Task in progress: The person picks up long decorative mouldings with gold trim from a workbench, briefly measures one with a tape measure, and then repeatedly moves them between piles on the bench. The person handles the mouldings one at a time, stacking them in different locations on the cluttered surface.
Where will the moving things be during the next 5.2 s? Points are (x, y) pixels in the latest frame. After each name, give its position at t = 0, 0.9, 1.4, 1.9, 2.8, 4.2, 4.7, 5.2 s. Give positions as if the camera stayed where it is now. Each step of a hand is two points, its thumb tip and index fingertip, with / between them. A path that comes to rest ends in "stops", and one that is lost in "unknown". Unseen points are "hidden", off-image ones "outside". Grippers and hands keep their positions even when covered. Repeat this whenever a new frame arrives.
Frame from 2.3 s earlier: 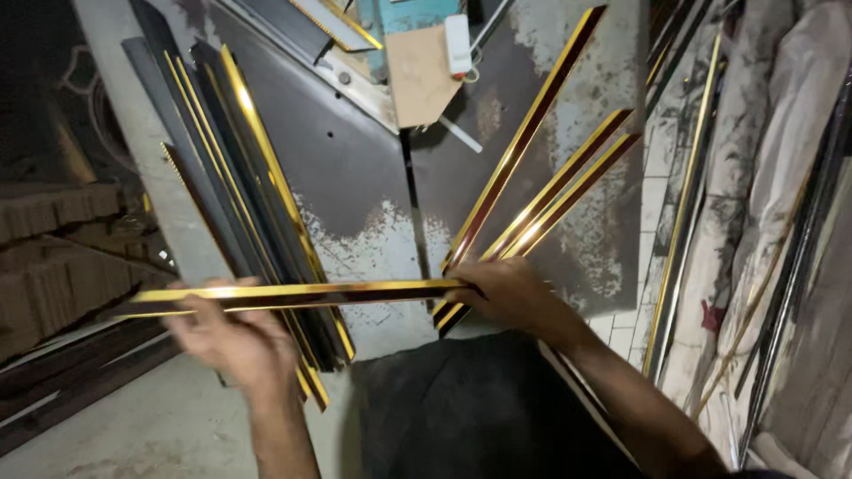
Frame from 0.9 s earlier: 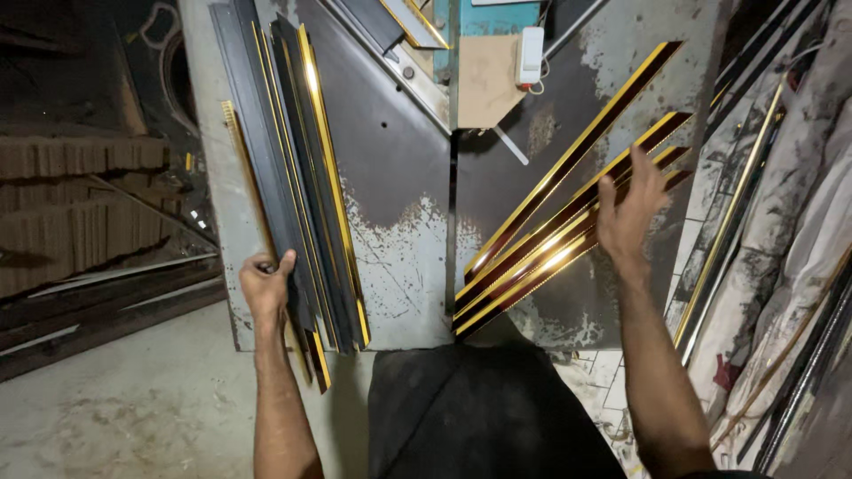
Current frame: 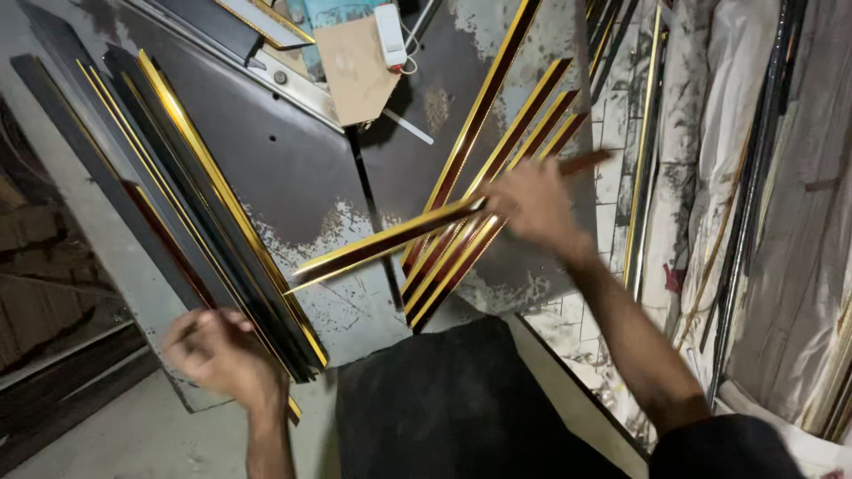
gold-trimmed maroon moulding: (453, 216) (481, 182) (478, 216) stops
gold-trimmed maroon moulding: (120, 206) (3, 282) (290, 255) (414, 113) (424, 75) (490, 295) stops
gold-trimmed maroon moulding: hidden hidden hidden (166, 213) (154, 207) (355, 303) (420, 173) (429, 118)
left hand: (219, 309)/(204, 308) (142, 328)/(166, 324) (208, 290)/(214, 287) (336, 245)/(322, 245) (225, 278)/(192, 284) (270, 381)/(290, 367) (354, 294)/(347, 291) (349, 242)/(343, 224)
right hand: (493, 204)/(493, 206) (453, 205)/(447, 189) (470, 158)/(450, 157) (421, 111)/(432, 54) (409, 73)/outside (469, 184)/(456, 184) (406, 194)/(436, 134) (431, 126)/(461, 50)

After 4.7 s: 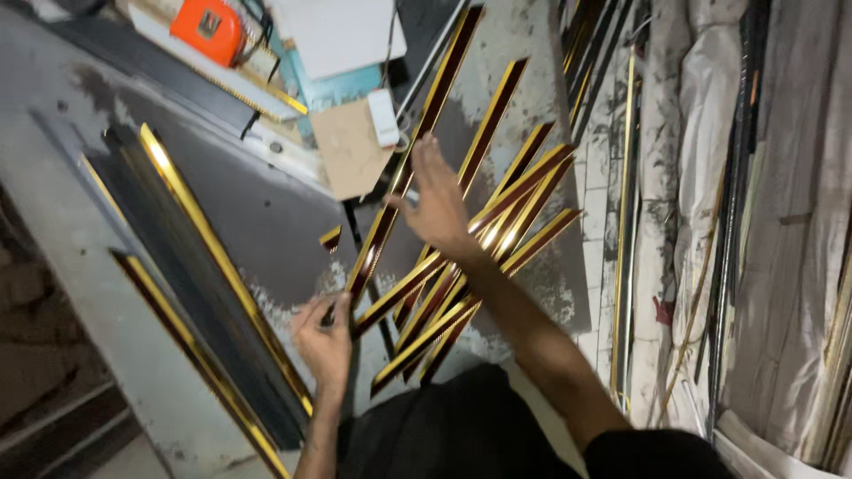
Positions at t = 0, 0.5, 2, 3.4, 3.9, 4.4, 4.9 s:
gold-trimmed maroon moulding: (403, 170) (411, 114) (462, 285) (462, 285) hidden hidden hidden
gold-trimmed maroon moulding: hidden (178, 270) (197, 350) (422, 211) (417, 183) (386, 162) (459, 224)
small dark blade tool: (328, 317) hidden hidden (345, 359) (329, 313) (309, 256) hidden
left hand: (337, 299)/(329, 297) (331, 243)/(323, 225) (251, 388)/(212, 390) (349, 349)/(343, 342) (345, 293)/(337, 279) (324, 244)/(318, 242) (190, 370)/(162, 365)
right hand: (389, 191)/(419, 128) (413, 124)/(441, 46) (486, 313)/(467, 304) (423, 191)/(446, 149) (425, 167)/(465, 81) (420, 114)/(432, 57) (510, 175)/(490, 179)

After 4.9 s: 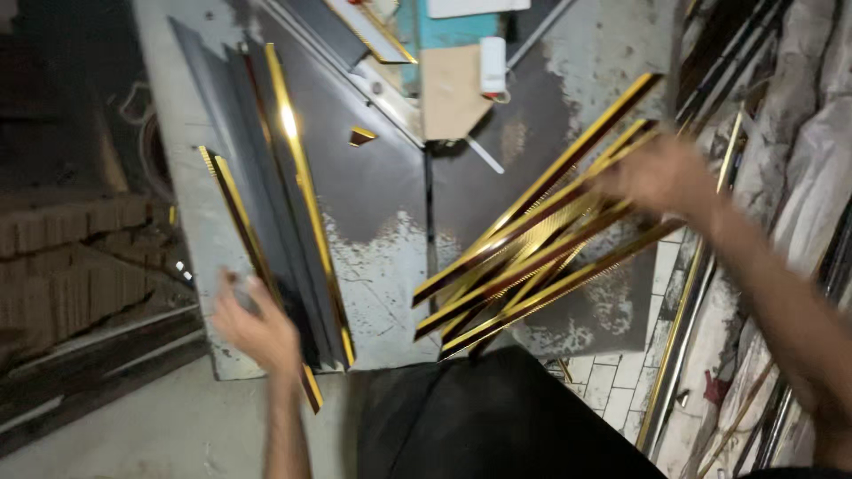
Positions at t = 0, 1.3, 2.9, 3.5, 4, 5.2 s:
gold-trimmed maroon moulding: (539, 213) (538, 259) hidden hidden hidden hidden
gold-trimmed maroon moulding: (257, 273) (507, 155) (495, 148) (567, 200) hidden hidden
gold-trimmed maroon moulding: hidden (259, 215) (259, 215) (248, 216) (219, 365) (504, 138)
small dark blade tool: hidden (389, 295) (225, 333) hidden hidden hidden
left hand: (257, 285)/(233, 276) (398, 285)/(391, 279) (225, 326)/(211, 329) (275, 284)/(258, 283) (277, 327)/(270, 323) (385, 267)/(379, 248)
right hand: (605, 173)/(582, 174) (515, 151)/(533, 112) (508, 132)/(554, 80) (595, 192)/(571, 192) (444, 335)/(444, 307) (522, 125)/(577, 58)

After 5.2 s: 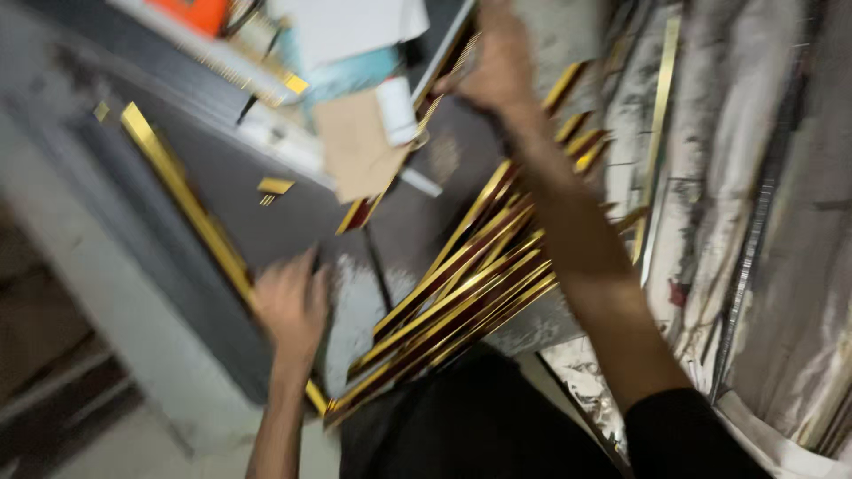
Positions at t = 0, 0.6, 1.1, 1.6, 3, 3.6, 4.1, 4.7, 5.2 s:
gold-trimmed maroon moulding: (419, 106) (392, 113) (457, 244) (453, 322) (449, 306) (449, 306) (449, 306) hidden hidden
gold-trimmed maroon moulding: hidden (132, 249) (132, 249) (179, 275) (435, 111) (411, 104) (497, 223) (491, 290) hidden
gold-trimmed maroon moulding: hidden hidden hidden hidden hidden (199, 231) (221, 261) (138, 432) (442, 220)
left hand: (320, 275)/(308, 256) (330, 215)/(325, 211) (421, 355)/(410, 341) (198, 290)/(180, 298) (357, 229)/(353, 218) (336, 207)/(332, 208) (252, 286)/(201, 288) (215, 375)/(226, 383) (319, 332)/(313, 333)
right hand: (438, 87)/outside (426, 78)/outside (519, 136)/(516, 144) (467, 318)/(456, 298) (445, 96)/outside (447, 88)/(465, 2) (521, 252)/(512, 246) (433, 353)/(423, 326) (474, 169)/(474, 161)

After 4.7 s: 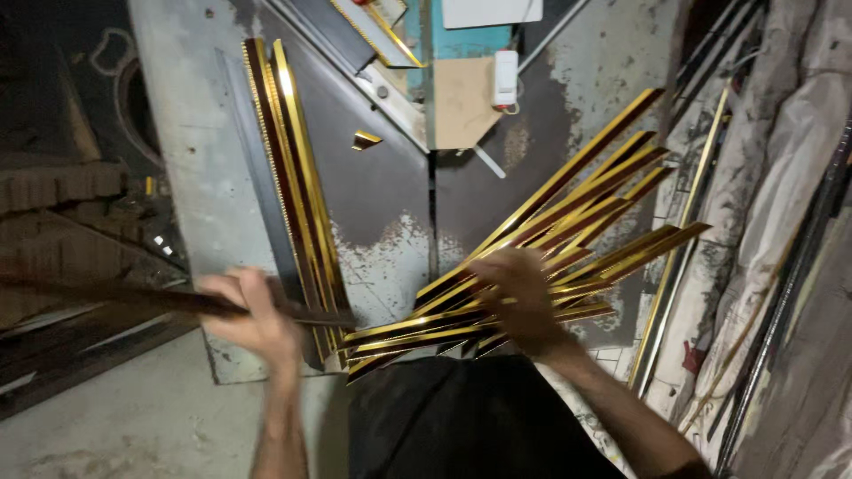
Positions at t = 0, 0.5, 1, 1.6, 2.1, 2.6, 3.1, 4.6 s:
gold-trimmed maroon moulding: (160, 301) (492, 184) (507, 101) (492, 111) (542, 158) hidden hidden hidden
gold-trimmed maroon moulding: (264, 213) (264, 213) (264, 213) (264, 213) (264, 213) (252, 201) (317, 318) (497, 114)
small dark blade tool: hidden hidden (371, 244) (377, 206) hidden hidden hidden hidden
left hand: (247, 266)/(250, 286) (350, 262)/(342, 266) (381, 239)/(374, 226) (394, 189)/(392, 186) (332, 227)/(341, 243) (259, 276)/(242, 263) (306, 310)/(312, 301) (398, 200)/(396, 197)
right hand: (467, 294)/(460, 268) (532, 142)/(534, 134) (510, 79)/(584, 6) (498, 92)/(550, 25) (579, 121)/(562, 117) (491, 323)/(479, 294) (423, 258)/(415, 255) (498, 108)/(558, 30)

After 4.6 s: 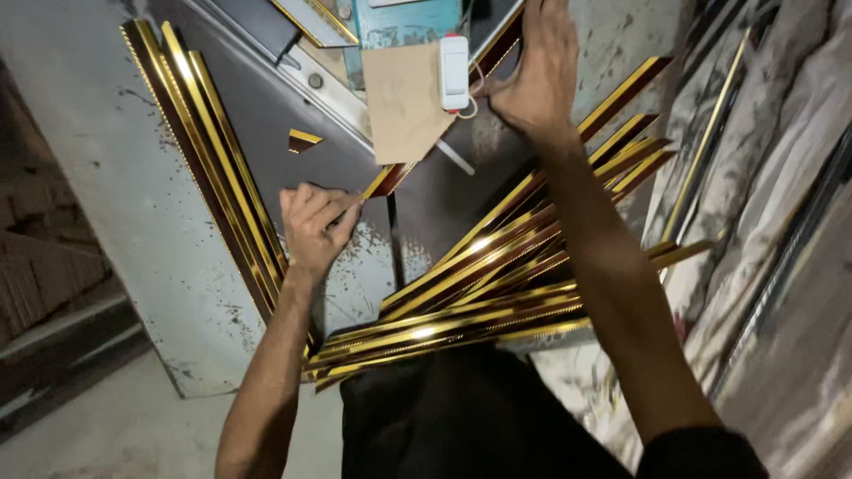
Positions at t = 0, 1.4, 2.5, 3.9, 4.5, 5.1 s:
gold-trimmed maroon moulding: (459, 106) (527, 333) hidden hidden hidden hidden
gold-trimmed maroon moulding: (210, 193) (158, 364) (480, 102) (468, 305) (492, 306) hidden
gold-trimmed maroon moulding: (233, 186) (233, 186) (233, 186) (141, 330) (475, 159) (484, 101)
left hand: (356, 201)/(353, 199) (290, 359)/(304, 338) (374, 220)/(371, 206) (161, 311)/(151, 310) (343, 266)/(337, 260) (370, 228)/(365, 208)
right hand: (470, 85)/outside (357, 346)/(343, 326) (501, 89)/outside (462, 325)/(447, 297) (523, 122)/(512, 94) (485, 96)/outside

